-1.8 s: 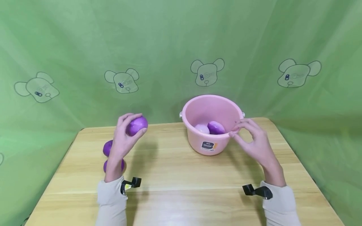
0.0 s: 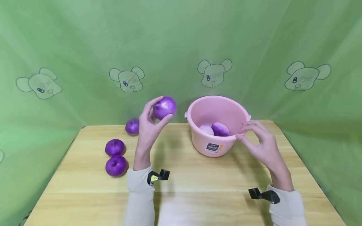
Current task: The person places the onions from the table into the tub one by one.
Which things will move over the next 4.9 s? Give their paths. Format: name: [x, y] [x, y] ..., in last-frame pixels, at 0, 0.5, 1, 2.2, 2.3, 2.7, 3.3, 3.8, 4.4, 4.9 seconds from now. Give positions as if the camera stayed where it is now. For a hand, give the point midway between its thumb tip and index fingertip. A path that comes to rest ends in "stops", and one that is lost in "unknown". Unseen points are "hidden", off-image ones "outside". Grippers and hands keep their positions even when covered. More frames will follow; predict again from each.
purple onion: [165, 108] [170, 108] [176, 109] [198, 116] [199, 116] [206, 129] stops
left hand: [177, 107] [180, 108] [187, 109] [208, 116] [209, 116] [212, 120] [207, 120] [193, 116] [182, 116] [172, 116]

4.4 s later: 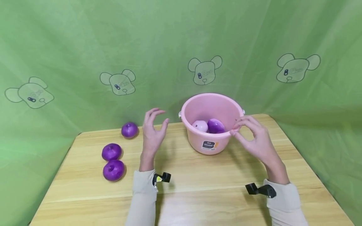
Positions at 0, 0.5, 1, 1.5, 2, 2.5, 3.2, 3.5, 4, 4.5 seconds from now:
left hand: [176, 116] [166, 116] [160, 118] [155, 120] [150, 121] [146, 123] [145, 126] stops

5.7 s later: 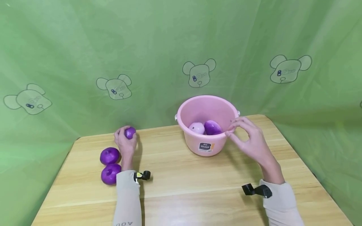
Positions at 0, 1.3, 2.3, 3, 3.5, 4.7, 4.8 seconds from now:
purple onion: [128, 132] [128, 130] [128, 129] [131, 127] [132, 127] [137, 124] [137, 124]
left hand: [142, 131] [142, 128] [142, 126] [145, 125] [146, 124] [151, 122] [151, 122]

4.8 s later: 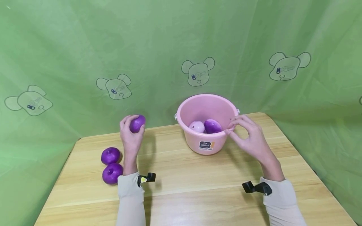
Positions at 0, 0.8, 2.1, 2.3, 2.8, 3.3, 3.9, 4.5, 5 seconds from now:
purple onion: [137, 124] [142, 122] [148, 120] [149, 120] [151, 119] [154, 120] [159, 120] [166, 119] [170, 119]
left hand: [151, 121] [156, 119] [163, 119] [163, 119] [165, 118] [168, 119] [173, 120] [180, 119] [184, 119]

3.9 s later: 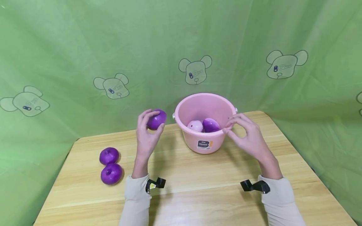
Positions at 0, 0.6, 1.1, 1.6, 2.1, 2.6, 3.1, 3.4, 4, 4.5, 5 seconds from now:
purple onion: [156, 119] [164, 118] [168, 118] [173, 118] [182, 117] [188, 116] [202, 125] stops
left hand: [171, 119] [178, 118] [182, 118] [186, 118] [196, 119] [202, 117] [208, 120] [205, 122] [186, 126] [169, 123] [152, 121]

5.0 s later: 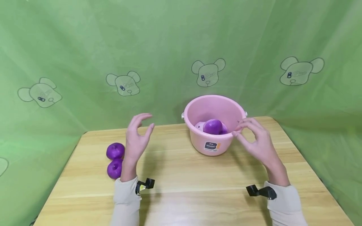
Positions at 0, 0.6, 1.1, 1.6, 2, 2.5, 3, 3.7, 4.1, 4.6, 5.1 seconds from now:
left hand: [162, 120] [149, 120] [144, 123] [136, 130] [132, 134] [129, 139] [130, 143] [132, 146] [132, 147] [131, 144] [131, 140]

